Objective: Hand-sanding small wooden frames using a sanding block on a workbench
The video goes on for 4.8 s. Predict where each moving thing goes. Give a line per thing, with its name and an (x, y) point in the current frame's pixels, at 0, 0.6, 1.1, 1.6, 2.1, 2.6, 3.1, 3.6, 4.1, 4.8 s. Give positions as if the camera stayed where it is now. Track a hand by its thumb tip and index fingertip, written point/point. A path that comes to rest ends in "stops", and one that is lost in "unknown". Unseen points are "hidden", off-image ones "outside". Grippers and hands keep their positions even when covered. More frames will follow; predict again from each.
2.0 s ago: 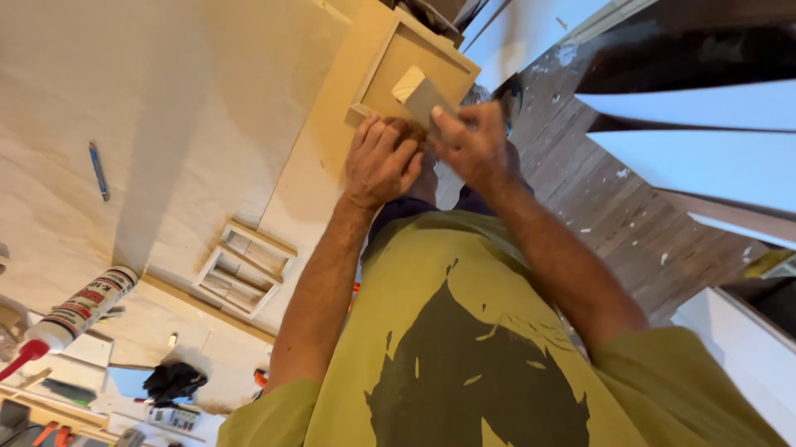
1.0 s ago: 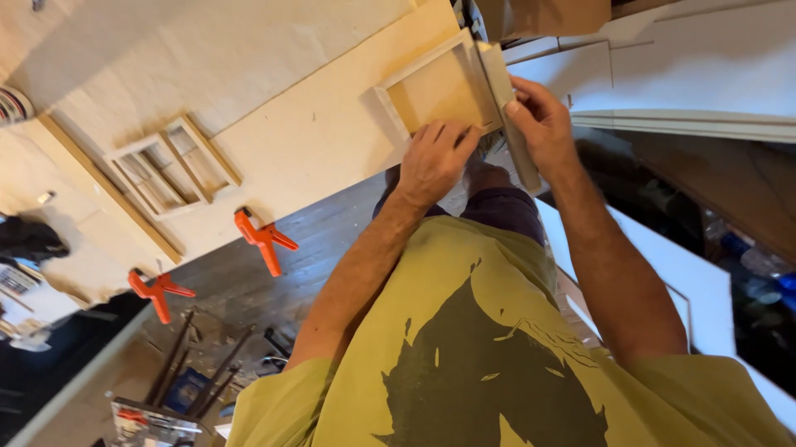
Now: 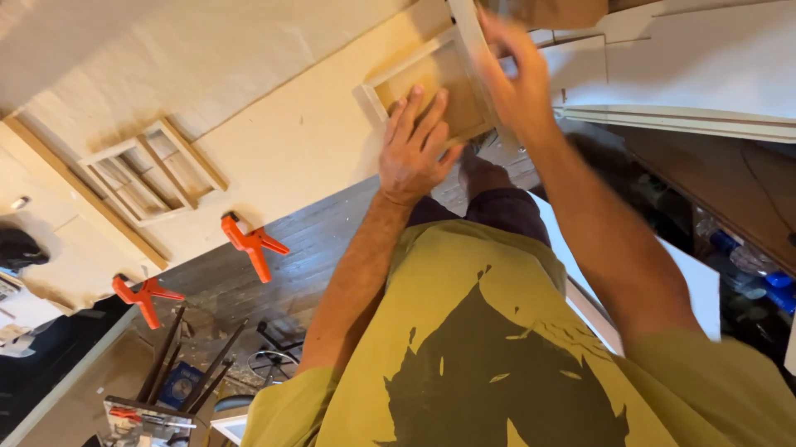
long sanding block: (483, 65) (511, 158) (551, 208) (503, 149) (499, 102) (495, 105) (521, 172) (542, 225) (525, 156) (491, 96)
small square wooden frame: (429, 89) (429, 99) (423, 95) (427, 106) (432, 98) (427, 92) (425, 97) (433, 104) (429, 102) (428, 99)
left hand: (465, 145)/(445, 126) (469, 147)/(446, 128) (427, 148)/(420, 144) (456, 147)/(457, 140) (459, 143)/(459, 140) (455, 140)/(454, 144) (457, 146)/(448, 152) (411, 145)/(416, 144) (468, 145)/(463, 138) (463, 139)/(459, 140)
right hand: (485, 65)/(492, 58) (509, 141)/(506, 119) (556, 201)/(561, 179) (504, 131)/(503, 102) (489, 83)/(508, 91) (493, 98)/(498, 86) unknown

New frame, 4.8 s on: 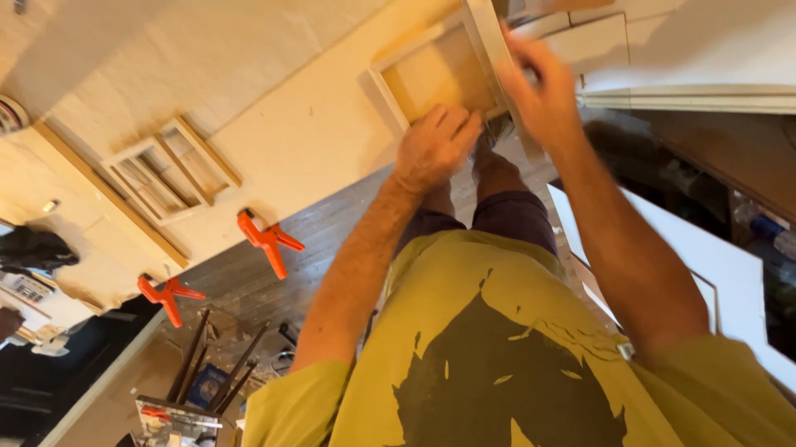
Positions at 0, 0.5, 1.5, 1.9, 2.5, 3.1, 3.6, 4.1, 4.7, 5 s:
long sanding block: (504, 72) (515, 117) (596, 236) (551, 196) (519, 120) (489, 57) (489, 56) (506, 66) (567, 203) (547, 177)
left hand: (475, 117)/(472, 120) (475, 119)/(475, 118) (385, 128)/(410, 111) (470, 125)/(475, 114) (477, 120)/(472, 118) (474, 116)/(471, 117) (466, 113)/(461, 125) (476, 120)/(476, 114) (402, 124)/(409, 121) (465, 123)/(483, 111)
right hand: (499, 61)/(496, 37) (509, 90)/(512, 76) (592, 229)/(613, 211) (550, 193)/(567, 170) (517, 103)/(515, 73) (497, 62)/(492, 41) (481, 56)/(482, 30) (493, 49)/(510, 71) (573, 195)/(574, 173) (554, 170)/(555, 143)

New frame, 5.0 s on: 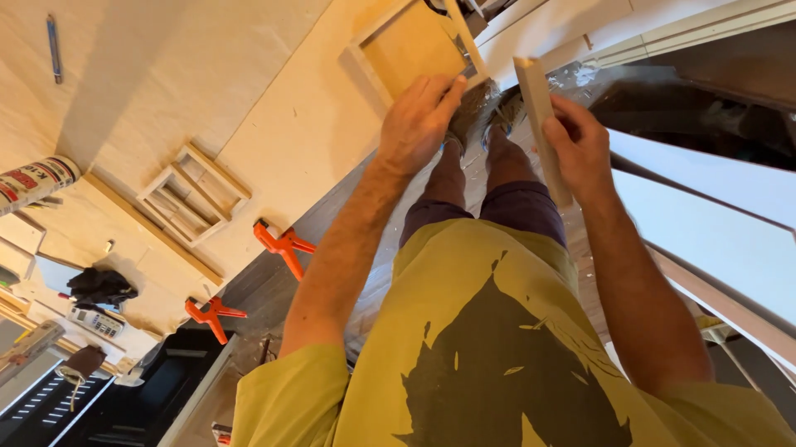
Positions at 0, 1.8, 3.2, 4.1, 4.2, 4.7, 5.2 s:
long sanding block: (544, 132) hidden (489, 68) (444, 3) (551, 97) (634, 160) (517, 179)
small square wooden frame: (417, 55) (398, 48) (403, 48) (397, 51) (383, 48) (361, 48) (206, 66)
left hand: (446, 94)/(458, 77) (443, 85)/(444, 85) (452, 80)/(451, 71) (435, 81)/(435, 103) (447, 83)/(441, 88) (438, 71)/(431, 77) unknown

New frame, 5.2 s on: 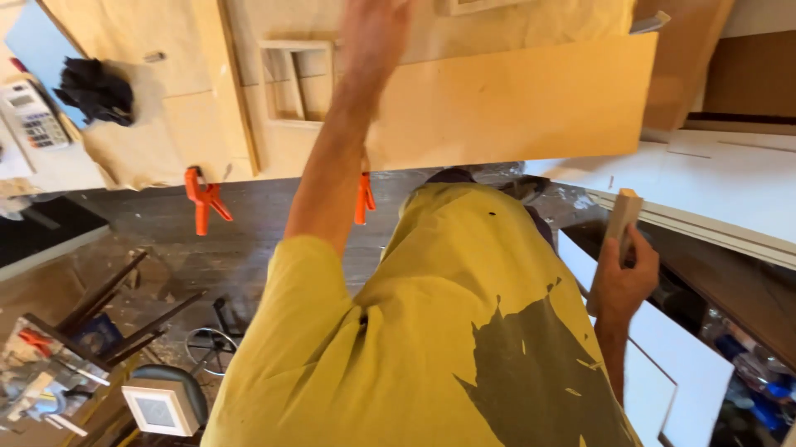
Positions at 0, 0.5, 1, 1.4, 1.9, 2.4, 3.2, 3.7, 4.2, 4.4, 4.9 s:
long sanding block: (613, 252) (615, 232) (637, 243) (668, 188) (708, 203) (770, 249) (764, 258) (745, 254) (731, 245) (750, 246) (655, 165)
small square wooden frame: (298, 83) (309, 51) (603, 120) (597, 114) (614, 126) (608, 130) (611, 132) (603, 135) (604, 136) (603, 130) (600, 116)
right hand: (613, 242)/(633, 227) (613, 224)/(633, 205) (637, 231)/(656, 219) (674, 184)/(684, 161) (718, 193)/(727, 173) (783, 240)/(790, 219) (779, 248)/(784, 228) (761, 244)/(764, 225) (746, 236)/(750, 219) (768, 237)/(770, 220) (668, 154)/(671, 134)

